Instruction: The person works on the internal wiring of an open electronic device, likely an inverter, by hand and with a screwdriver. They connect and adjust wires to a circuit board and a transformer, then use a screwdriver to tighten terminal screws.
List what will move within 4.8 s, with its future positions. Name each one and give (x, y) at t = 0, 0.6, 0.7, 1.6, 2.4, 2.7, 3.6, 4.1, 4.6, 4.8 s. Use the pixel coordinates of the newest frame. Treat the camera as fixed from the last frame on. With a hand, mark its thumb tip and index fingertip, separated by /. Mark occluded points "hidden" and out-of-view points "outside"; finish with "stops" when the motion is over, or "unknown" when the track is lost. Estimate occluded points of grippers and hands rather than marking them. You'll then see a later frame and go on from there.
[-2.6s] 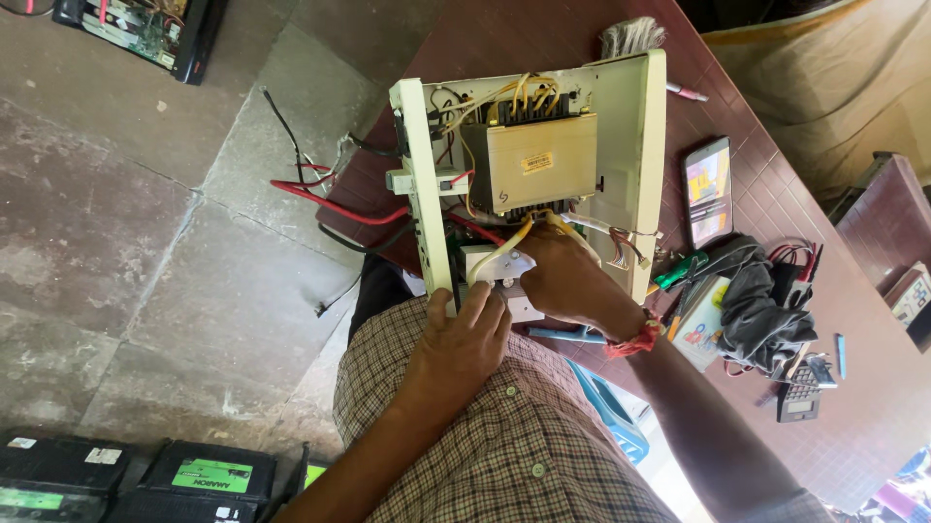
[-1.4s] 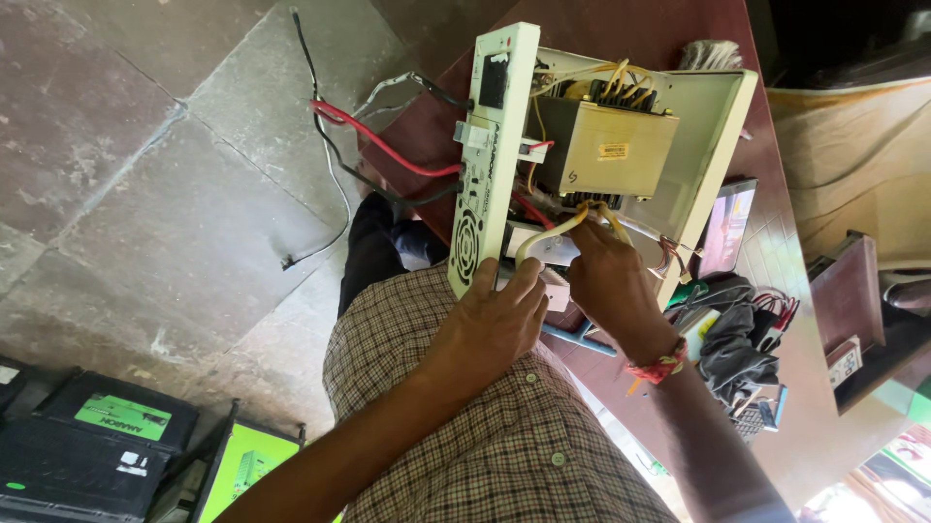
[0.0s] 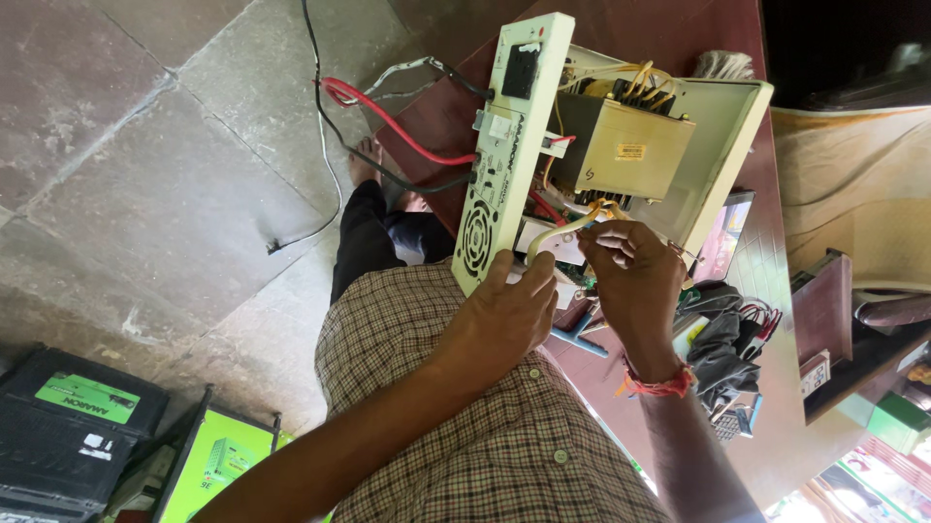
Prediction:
left hand: (530, 306)/(529, 288) (528, 307)/(525, 289) (530, 310)/(529, 287) (529, 308)/(527, 289) (530, 309)/(533, 282) (530, 309)/(529, 284) (530, 300)/(527, 280) (533, 297)/(531, 278) (557, 304)/(554, 283) (557, 308)/(566, 278)
right hand: (586, 239)/(592, 230) (586, 247)/(588, 237) (583, 248)/(584, 235) (585, 235)/(585, 232) (591, 255)/(576, 222) (591, 248)/(584, 224) (575, 250)/(575, 218) (578, 251)/(573, 217) (578, 248)/(585, 213) (584, 230)/(588, 222)

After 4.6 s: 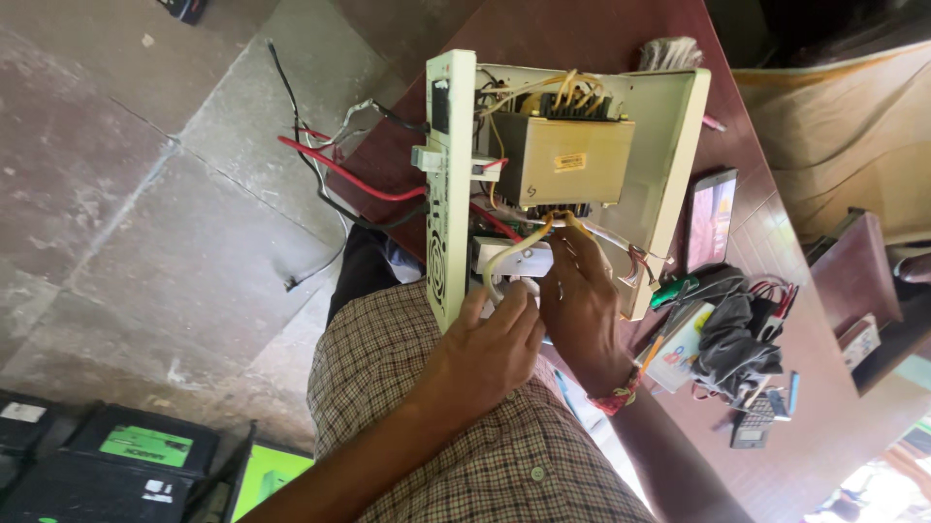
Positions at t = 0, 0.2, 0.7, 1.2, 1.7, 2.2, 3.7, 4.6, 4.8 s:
open cream inverter with transformer: (556, 189) (560, 195) (544, 188) (555, 199) (553, 219) (544, 225) (548, 210) (511, 207) (506, 204)
left hand: (530, 334)/(524, 313) (530, 338)/(533, 307) (514, 350)/(519, 306) (550, 278)/(556, 248) (582, 251)/(590, 242) (577, 255)/(582, 249) (532, 272)/(538, 264) (511, 252)/(499, 254) (509, 253)/(497, 252)
right hand: (553, 270)/(551, 235) (553, 252)/(554, 244) (556, 255)/(548, 247) (555, 264)/(558, 255) (541, 300)/(548, 284) (545, 295)/(545, 280) (554, 270)/(563, 271) (568, 359)/(583, 355) (571, 360)/(584, 352)

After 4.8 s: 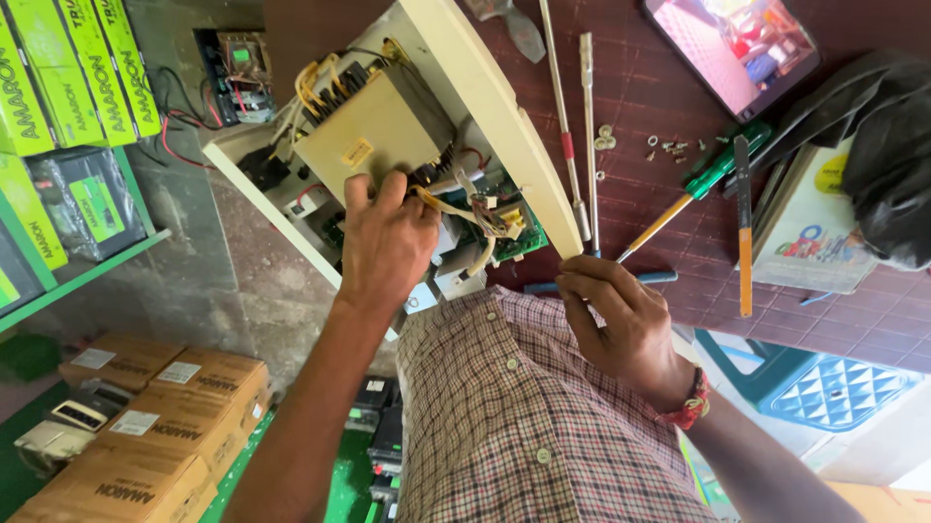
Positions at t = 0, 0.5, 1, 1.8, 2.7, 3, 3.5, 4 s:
left hand: (434, 205)/(423, 210) (424, 203)/(417, 223) (418, 207)/(417, 224) (416, 204)/(415, 220) (418, 208)/(416, 222) (418, 205)/(417, 217) (409, 209)/(406, 229) (424, 210)/(417, 216)
right hand: (567, 289)/(568, 277) (525, 316)/(522, 295) (475, 278)/(469, 292) (467, 281)/(492, 262) (460, 289)/(481, 273) (460, 297)/(487, 278) (464, 301)/(496, 282) (472, 302)/(494, 271)

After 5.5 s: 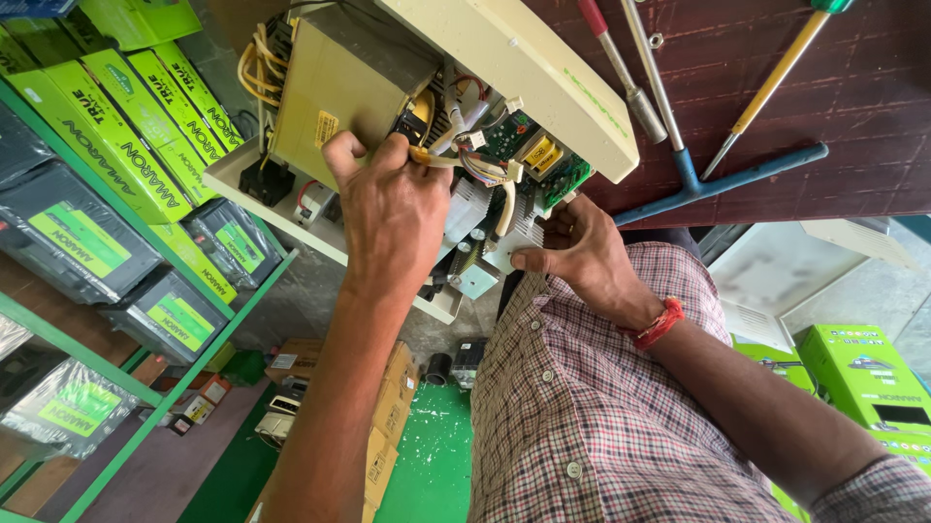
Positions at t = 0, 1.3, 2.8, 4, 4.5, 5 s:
open cream inverter with transformer: (410, 138) (427, 141) (428, 151) (435, 153) (443, 144) (437, 136)
left hand: (442, 159)/(435, 170) (450, 189)/(444, 198) (432, 232)/(440, 176) (459, 245)/(446, 181) (465, 196)/(454, 170) (459, 177)/(463, 179)
right hand: (518, 258)/(550, 226) (517, 263)/(538, 212) (517, 270)/(545, 233) (519, 282)/(545, 214) (532, 276)/(546, 228) (535, 270)/(539, 236)

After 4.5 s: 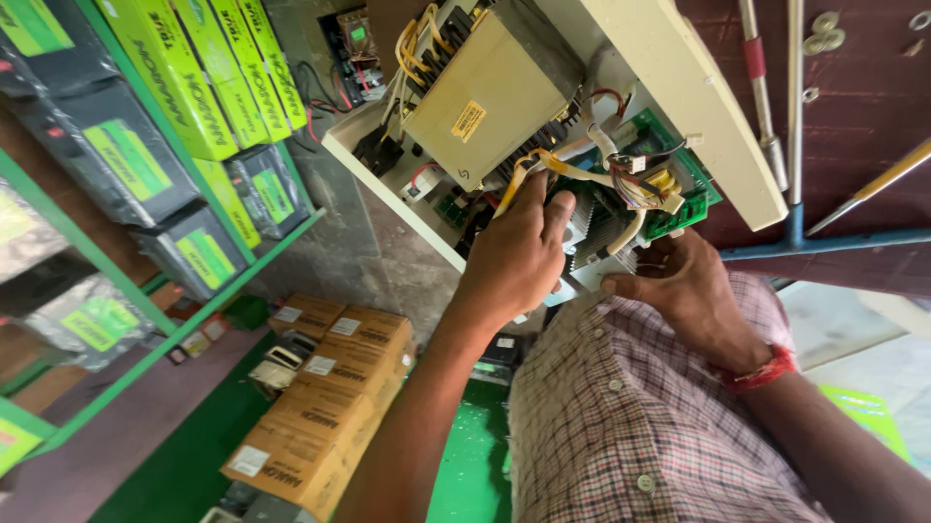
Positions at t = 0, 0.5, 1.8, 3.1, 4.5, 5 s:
open cream inverter with transformer: (535, 138) (529, 129) (555, 165) (574, 174) (561, 119) (558, 112)
left hand: (558, 197)/(540, 167) (550, 176)/(548, 178) (572, 195)/(573, 185) (580, 180)/(583, 197) (632, 194)/(582, 173) (609, 172)/(588, 159)
right hand: (606, 286)/(621, 238) (611, 281)/(614, 245) (669, 291)/(662, 265) (707, 317)/(703, 294) (633, 252)/(631, 241) (635, 243)/(635, 230)

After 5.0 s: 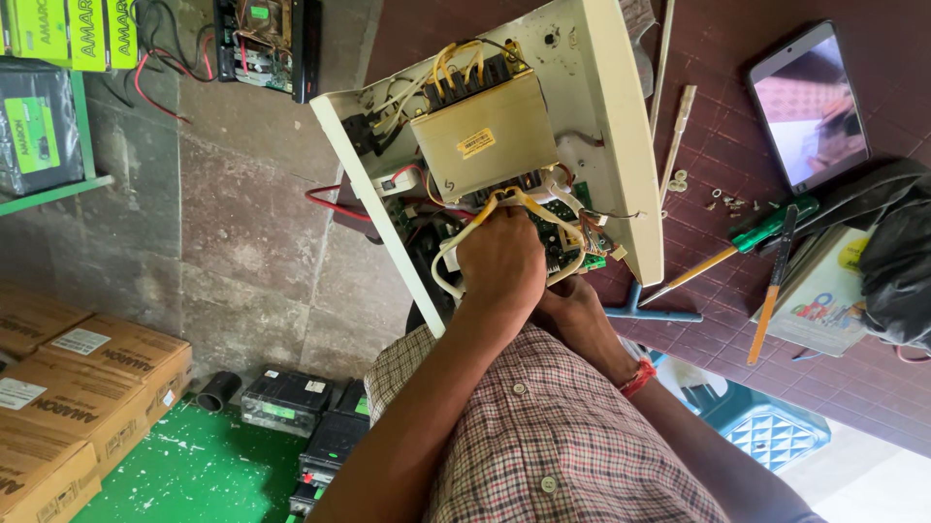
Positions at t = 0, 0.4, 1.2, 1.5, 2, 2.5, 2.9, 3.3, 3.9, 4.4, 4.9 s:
open cream inverter with transformer: (498, 174) (494, 172) (528, 153) (534, 140) (541, 131) (535, 131) (522, 132) (500, 141) (490, 155) (493, 149) (480, 165)
left hand: (527, 233)/(512, 218) (528, 232)/(512, 222) (351, 267)/(345, 253) (348, 276)/(342, 264) (320, 273)/(314, 260) (331, 275)/(328, 262) (381, 310)/(375, 301) (443, 310)/(427, 283) (466, 299)/(442, 280) (464, 301)/(445, 283) (466, 309)/(444, 288)
right hand: (530, 291)/(527, 282) (528, 292)/(523, 285) (548, 272)/(533, 262) (549, 268)/(534, 262) (555, 263)/(544, 248) (549, 262)/(538, 240) (538, 260)/(526, 233) (527, 259)/(519, 231) (581, 294)/(588, 273) (598, 258)/(612, 216) (590, 280)/(588, 262)

